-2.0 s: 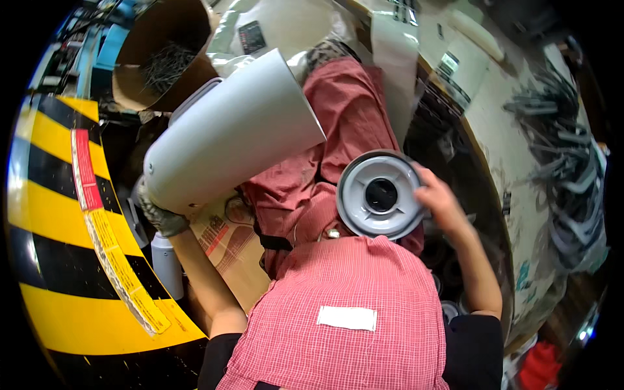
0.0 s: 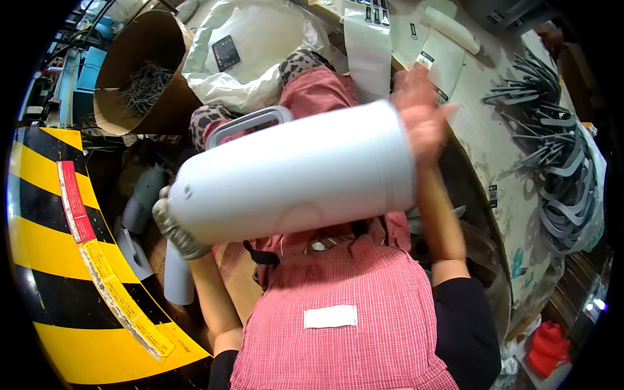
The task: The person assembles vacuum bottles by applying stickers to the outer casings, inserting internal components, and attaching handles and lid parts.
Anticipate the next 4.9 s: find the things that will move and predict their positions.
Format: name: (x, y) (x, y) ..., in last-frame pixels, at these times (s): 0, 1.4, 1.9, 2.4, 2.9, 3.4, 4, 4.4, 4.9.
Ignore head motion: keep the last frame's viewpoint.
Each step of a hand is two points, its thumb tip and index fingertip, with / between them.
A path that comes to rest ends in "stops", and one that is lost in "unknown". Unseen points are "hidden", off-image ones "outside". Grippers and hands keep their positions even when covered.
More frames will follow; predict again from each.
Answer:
grey bottle casing: (291, 174) (233, 179) (220, 169) (232, 176) (231, 166) (229, 178) (230, 187) (251, 201) (234, 196)
round grey base cap: (402, 156) (324, 184) (307, 160) (317, 163) (323, 153) (321, 153) (315, 155) hidden hidden
grey curved carry handle: hidden (564, 123) (559, 104) (558, 110) (576, 118) (558, 102) hidden (379, 45) (283, 36)
grey curved carry handle: hidden hidden hidden hidden hidden (542, 81) (496, 104) (474, 130) hidden
left hand: (169, 208)/(170, 194) (124, 191)/(118, 157) (120, 211)/(114, 174) (144, 225)/(126, 174) (124, 220)/(122, 166) (157, 281)/(114, 174) (166, 247)/(122, 188) (287, 265)/(171, 214) (271, 249)/(172, 194)
right hand: (436, 107)/(393, 62) (576, 124)/(576, 128) (574, 129)/(571, 124) (562, 142)/(560, 140) (574, 136)/(578, 144) (582, 121)/(590, 120) unknown

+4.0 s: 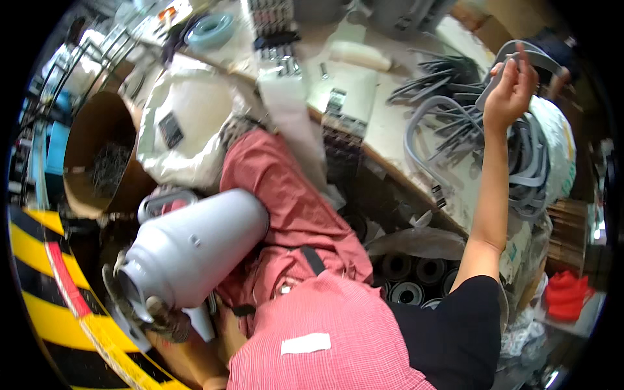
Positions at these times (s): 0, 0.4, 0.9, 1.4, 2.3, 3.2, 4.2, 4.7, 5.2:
grey bottle casing: (193, 249) (213, 254) (205, 253) (228, 271) (223, 266) outside hidden hidden outside
grey bottle casing: (201, 320) (201, 320) (201, 320) (201, 320) (201, 320) (201, 320) (174, 307) (143, 311) (114, 313)
grey curved carry handle: (522, 49) (274, 112) (208, 118) (181, 187) (158, 163) outside hidden hidden hidden
grey curved carry handle: (419, 115) (368, 159) hidden hidden hidden hidden hidden hidden hidden
thin grey plastic sprue: hidden hidden hidden hidden hidden hidden hidden (171, 315) (187, 321)
left hand: (150, 300)/(108, 257) (246, 304)/(148, 273) (231, 294)/(147, 258) (180, 260)/(189, 237) (199, 275)/(184, 261) (190, 254)/(186, 248) (200, 261)/(186, 255) (186, 306)/(160, 318) (162, 295)/(144, 273)
right hand: (503, 59)/(515, 46) (249, 140)/(305, 64) (235, 152)/(243, 103) (255, 192)/(246, 145) (291, 203)/(236, 146) outside (260, 167)/(244, 169) (188, 287)/(152, 285) (184, 297)/(168, 308)

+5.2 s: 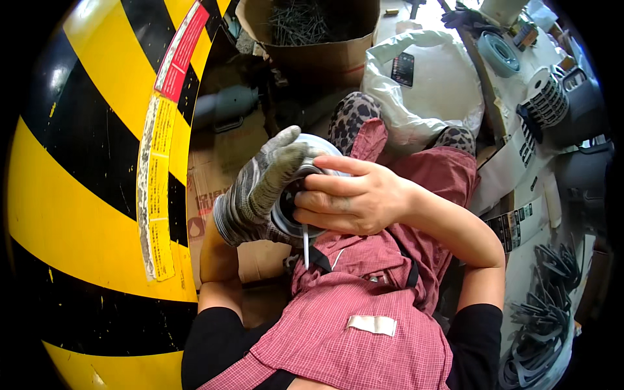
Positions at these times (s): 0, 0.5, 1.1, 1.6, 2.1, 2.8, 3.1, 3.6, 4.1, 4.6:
grey bottle casing: (307, 180) (312, 88) (295, 34) (426, 177) (422, 188) (421, 187) (426, 188) (427, 201) (386, 151) (385, 175)
thin grey plastic sprue: (306, 239) (346, 125) hidden hidden hidden hidden hidden hidden hidden hidden
translucent sealing ring: hidden hidden hidden (433, 98) (420, 186) (421, 195) (425, 192) (425, 197) hidden hidden
left hand: (306, 189)/(316, 153) (338, 63)/(354, 28) (201, 40)/(195, 17) (409, 234)/(398, 203) (387, 195)/(412, 180) (426, 226)/(421, 164) (425, 216)/(421, 168) (430, 214)/(440, 169) (348, 82)/(362, 66) (401, 78)/(403, 79)
right hand: (327, 216)/(304, 209) (356, 118)/(357, 87) (451, 101)/(448, 99) (439, 100)/(438, 99) (437, 185)/(419, 150) (438, 210)/(438, 186) (446, 211)/(449, 202) (440, 218)/(444, 211) (533, 215)/(539, 209) (527, 213)/(531, 210)

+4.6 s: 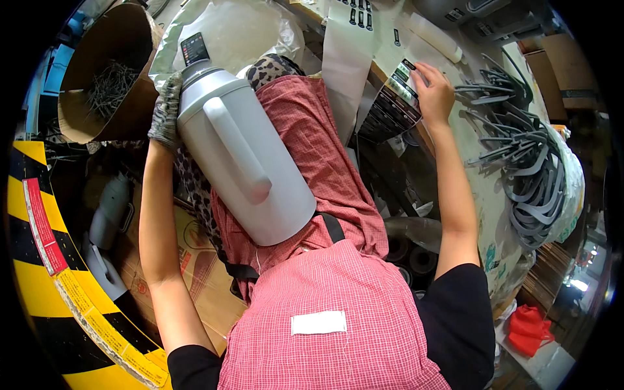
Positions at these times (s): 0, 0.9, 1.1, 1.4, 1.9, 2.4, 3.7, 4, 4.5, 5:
rectangular barcode sticker: (408, 72) (283, 200) (282, 200) (282, 194) (278, 198) hidden hidden hidden hidden hidden
roll strip of logo stickers: (353, 21) (353, 21) (353, 21) (353, 21) (353, 21) (350, 26) (346, 34) (345, 31) stops
black stapler-like weight: outside outside outside outside outside outside (338, 1) outside stops
left hand: (179, 74)/(188, 68) (290, 212)/(245, 188) (291, 214)/(248, 190) (274, 206)/(282, 189) (163, 91)/(164, 74) (176, 88)/(182, 74) (347, 53)/(336, 54) (343, 57)/(332, 56) (351, 37)/(351, 36) (336, 30)/(336, 30)
right hand: (414, 69)/(417, 63) (285, 185)/(288, 175) (284, 186)/(288, 178) (291, 178)/(302, 164) (365, 7)/outside (354, 15)/(349, 5) (340, 4)/outside outside (360, 21)/(355, 13) (351, 23)/(352, 18)

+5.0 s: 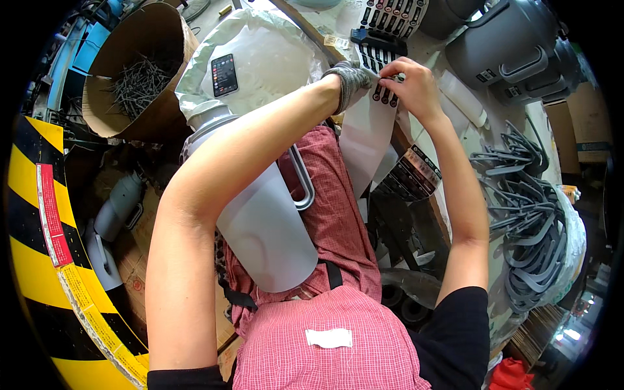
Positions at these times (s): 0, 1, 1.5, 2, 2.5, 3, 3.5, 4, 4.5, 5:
grey bottle casing: (261, 210) (252, 202) (261, 202) (264, 198) (267, 195) (269, 194) (263, 207) (266, 191) (280, 208) (270, 241)
narrow black logo sticker: (392, 78) (380, 191) (323, 198) (257, 165) (252, 151) (256, 147) (241, 153) (244, 148) (257, 148) hidden
left hand: (370, 80)/(370, 79) (199, 114)/(208, 106) (224, 95)/(226, 84) (244, 175)/(241, 172) (242, 145)/(230, 145) (243, 140)/(229, 146) (249, 160)/(218, 129) (292, 295)/(294, 285) (225, 83)/(225, 76) (166, 104)/(184, 89)
right hand: (386, 79)/(388, 73) (386, 187)/(391, 182) (336, 189)/(336, 183) (266, 159)/(270, 155) (259, 145)/(266, 131) (261, 144)/(271, 130) (256, 141)/(254, 108) (323, 191)/(327, 164) (310, 273)/(316, 222) (367, 293)/(376, 292)

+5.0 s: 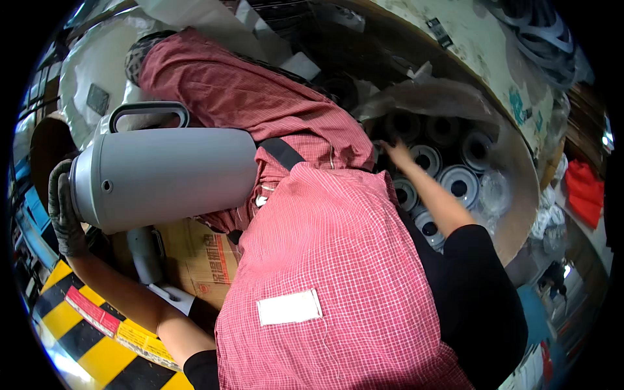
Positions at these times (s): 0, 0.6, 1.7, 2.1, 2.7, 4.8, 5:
grey bottle casing: (166, 177) (133, 119) (176, 139) (126, 177) (142, 193) (124, 242) (121, 240)
round grey base cap: (382, 156) (392, 100) (213, 46) (243, 35) (243, 166) hidden hidden
left hand: (63, 181)/(65, 160) (108, 191)/(91, 186) (157, 177)/(148, 168) (98, 309)/(85, 289) (67, 234)/(37, 242) (170, 260)/(114, 273) (164, 264)/(111, 274)
right hand: (380, 141)/(390, 134) (415, 94)/(405, 57) (301, 150)/(260, 115) (254, 36)/(232, 23) unknown

